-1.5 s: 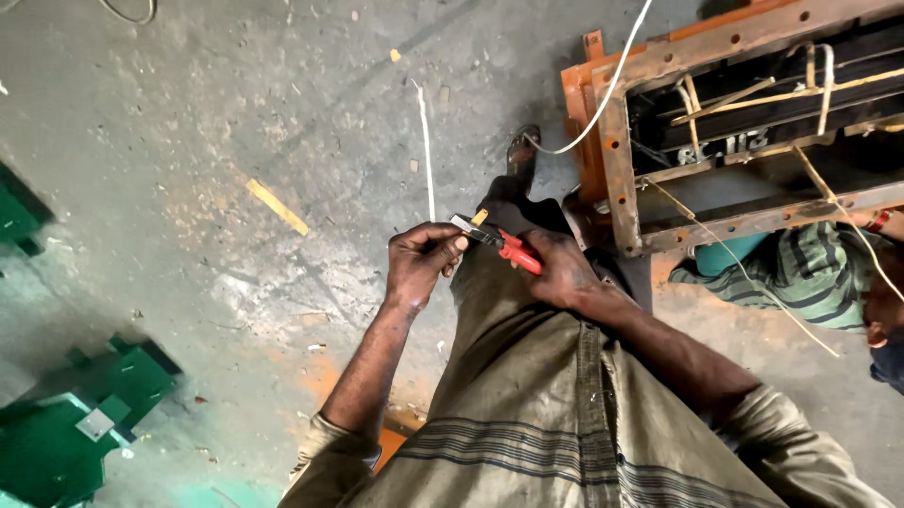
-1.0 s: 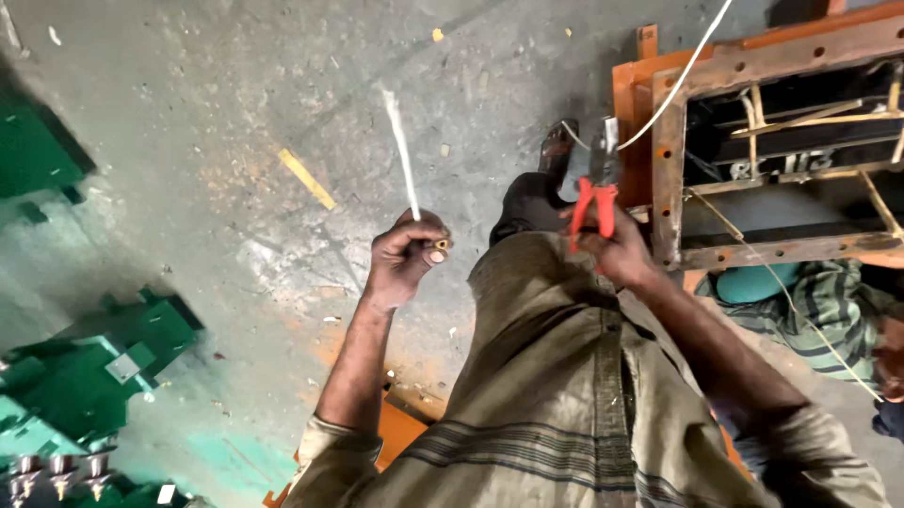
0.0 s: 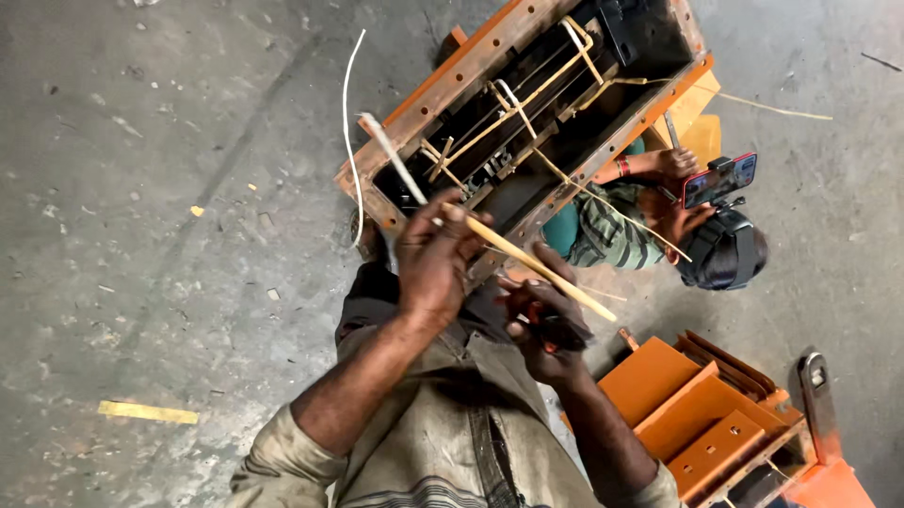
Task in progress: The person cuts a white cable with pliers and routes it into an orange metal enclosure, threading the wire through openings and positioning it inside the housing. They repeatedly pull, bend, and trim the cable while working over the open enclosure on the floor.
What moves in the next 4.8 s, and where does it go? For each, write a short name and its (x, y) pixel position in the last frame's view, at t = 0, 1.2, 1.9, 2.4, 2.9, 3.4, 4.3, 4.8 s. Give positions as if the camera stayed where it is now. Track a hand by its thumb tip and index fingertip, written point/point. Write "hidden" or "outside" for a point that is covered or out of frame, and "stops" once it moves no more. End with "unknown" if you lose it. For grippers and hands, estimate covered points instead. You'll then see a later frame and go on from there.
red-handled pliers: (551, 327) (703, 98) (711, 106) (700, 101) (705, 96) (706, 98) (546, 275) (463, 338)
white cable sleeve: (400, 167) (633, 65) (648, 48) (648, 41) (574, 57) (472, 79) (461, 158) (344, 200)
yellow insulating sleeve: (537, 268) (701, 101) (708, 106) (709, 104) (693, 92) (709, 93) (530, 222) (398, 210)
left hand: (455, 212)/(456, 195) (638, 95)/(652, 84) (640, 101)/(658, 93) (644, 101)/(659, 92) (613, 1)/(624, 6) (536, 132)/(539, 119) (483, 236)/(480, 235) (373, 240)/(375, 242)
right hand: (506, 326)/(525, 281) (682, 81)/(684, 72) (688, 95)/(700, 83) (678, 89)/(684, 82) (681, 86)/(687, 80) (686, 90)/(692, 83) (534, 274)/(525, 247) (470, 357)/(488, 327)

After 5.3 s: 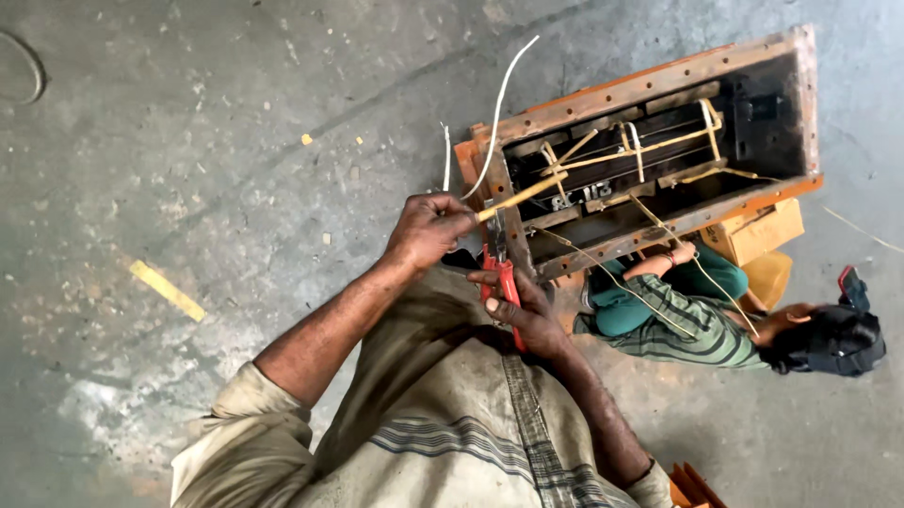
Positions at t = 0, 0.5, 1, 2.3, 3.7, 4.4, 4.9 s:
red-handled pliers: (499, 272) (439, 294) (384, 368) (231, 157) outside (372, 18) (475, 152)
white cable sleeve: (446, 162) (372, 229) (336, 289) (126, 39) outside (436, 44) (579, 190)
yellow insulating sleeve: (520, 198) (450, 236) (350, 355) (138, 77) outside (401, 55) (458, 165)
short yellow sleeve piece: hidden hidden hidden (155, 169) outside hidden hidden
left hand: (474, 217)/(472, 223) (412, 274)/(413, 277) (344, 388)/(348, 333) (167, 146)/(169, 93) outside (377, 29)/(386, 55) (488, 144)/(504, 190)
right hand: (488, 305)/(479, 278) (452, 355)/(434, 310) (413, 410)/(404, 367) (260, 194)/(239, 161) outside (313, 13)/(359, 15) (493, 183)/(488, 160)

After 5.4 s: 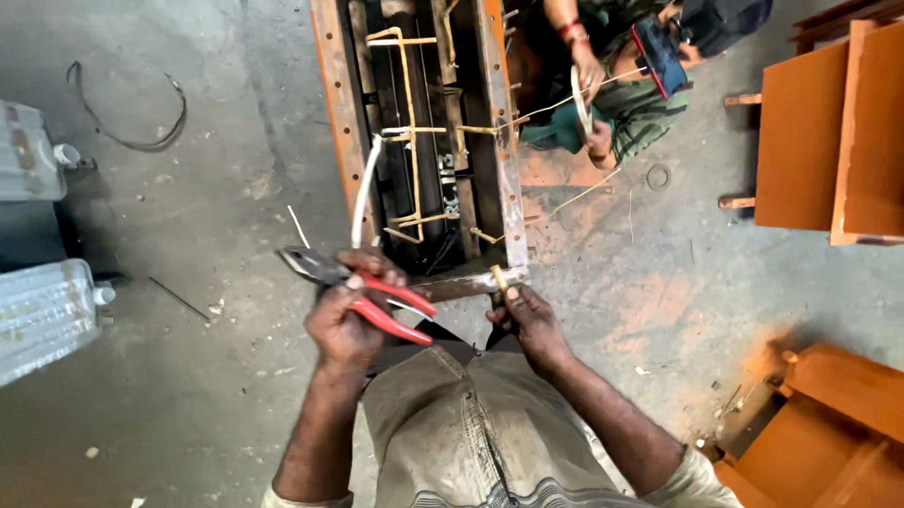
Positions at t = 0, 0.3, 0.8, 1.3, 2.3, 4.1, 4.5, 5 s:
red-handled pliers: (356, 289) (386, 302) (421, 219) (467, 3) outside hidden (420, 304) (203, 403)
white cable sleeve: (362, 198) (375, 218) (399, 124) outside hidden (390, 30) (413, 196) (345, 265)
yellow insulating sleeve: (500, 279) (571, 217) outside outside outside hidden outside outside
left hand: (353, 288)/(371, 270) (378, 274)/(380, 281) (436, 188)/(428, 183) outside outside outside (434, 295)/(434, 253) (220, 367)/(205, 351)
right hand: (513, 292)/(499, 299) (585, 234)/(579, 228) outside outside outside outside (476, 216)/(459, 192) (321, 276)/(316, 284)

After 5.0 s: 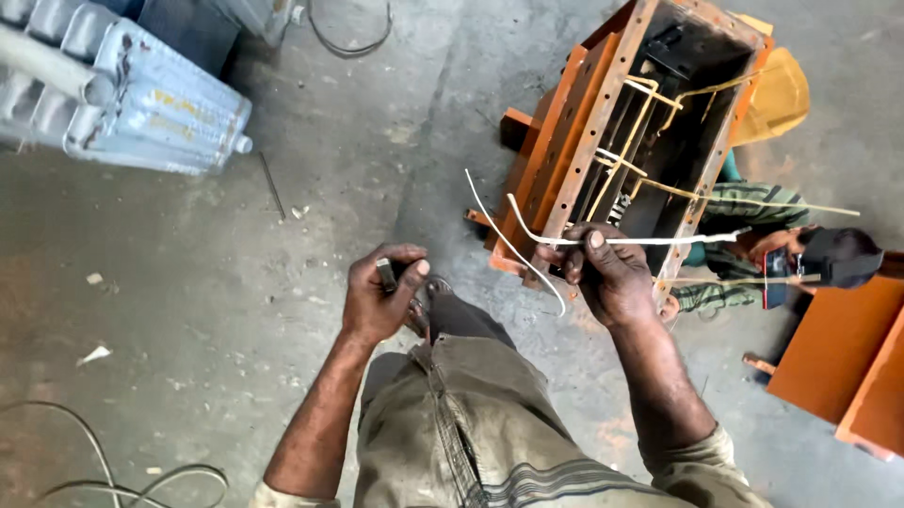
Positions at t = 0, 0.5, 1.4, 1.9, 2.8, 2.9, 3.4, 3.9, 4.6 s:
red-handled pliers: (398, 289) (413, 136) (651, 85) (754, 104) (759, 98) (758, 88) (727, 72) (691, 87) (746, 91)
white cable sleeve: (621, 241) (525, 146) (716, 217) outside (802, 130) (776, 128) (786, 112) (797, 106) (806, 123)
left hand: (432, 267)/(427, 246) (436, 93)/(438, 96) (705, 94)/(696, 100) (816, 116)/(800, 133) (812, 118)/(793, 137) (810, 108)/(794, 127) (757, 102)/(760, 119) (723, 110)/(715, 123) (754, 109)/(757, 116)
right hand: (595, 240)/(568, 243) (521, 132)/(496, 138) (711, 176)/(712, 177) (850, 138)/(849, 151) (822, 113)/(827, 121) (803, 113)/(807, 121) (763, 82)/(784, 93) (791, 82)/(795, 85) (808, 117)/(814, 121)

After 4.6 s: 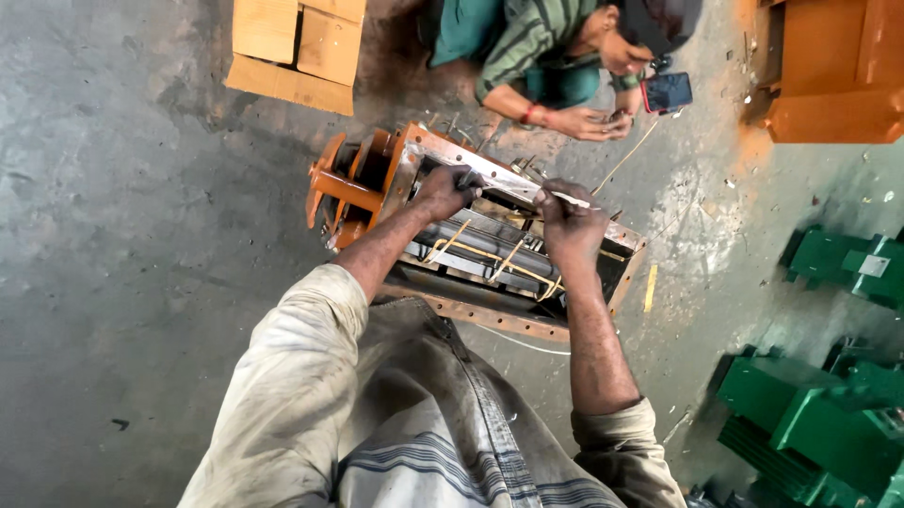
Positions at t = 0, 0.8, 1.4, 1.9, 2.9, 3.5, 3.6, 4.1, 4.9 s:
red-handled pliers: (465, 183) (469, 181) (466, 180) (583, 369) (418, 463) (411, 492) (413, 483) outside (788, 475)
white cable sleeve: (551, 195) (558, 199) (555, 198) (570, 342) (535, 408) (451, 439) (451, 431) (472, 433) (523, 189)
left hand: (494, 190)/(496, 179) (496, 189)/(496, 182) (494, 182)/(494, 170) (600, 392)/(604, 371) (524, 408)/(519, 410) (445, 472)/(439, 466) (441, 468)/(435, 462) (479, 439)/(476, 440) (534, 223)/(523, 220)
right hand: (542, 185)/(545, 174) (575, 199)/(576, 191) (577, 207)/(580, 200) (602, 387)/(604, 380) (397, 474)/(405, 468) (390, 491)/(402, 476) (388, 482)/(393, 475) outside (752, 468)/(750, 454)

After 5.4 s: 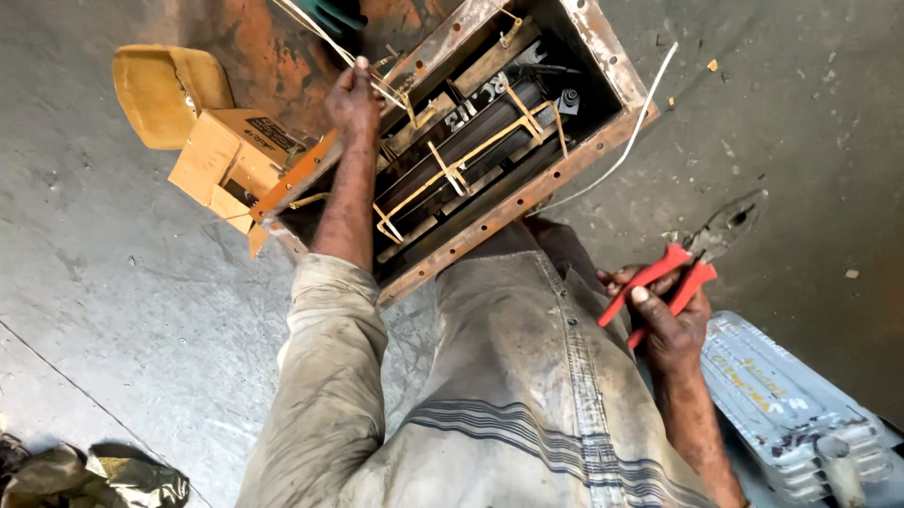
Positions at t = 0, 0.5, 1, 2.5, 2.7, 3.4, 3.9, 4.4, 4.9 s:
red-handled pliers: (685, 264) (661, 271) (669, 201) (312, 83) (359, 74) (434, 75) (438, 73) (385, 125) (382, 105)
white cable sleeve: (332, 45) (344, 48) (305, 50) (613, 12) outside outside outside (431, 39) outside
left hand: (362, 47)/(372, 54) (372, 49)/(385, 59) (344, 64)/(357, 83) (280, 12)/(262, 6) outside (445, 58)/(462, 64) (450, 56)/(460, 59) (404, 99)/(389, 60) (400, 88)/(388, 61)
right hand: (639, 292)/(654, 292) (609, 297)/(628, 298) (589, 225)/(611, 188) (509, 69)/(500, 64) (459, 12)/(458, 6) (449, 14)/(452, 14) (437, 28)/(442, 20) (405, 94)/(397, 81) (390, 63)/outside

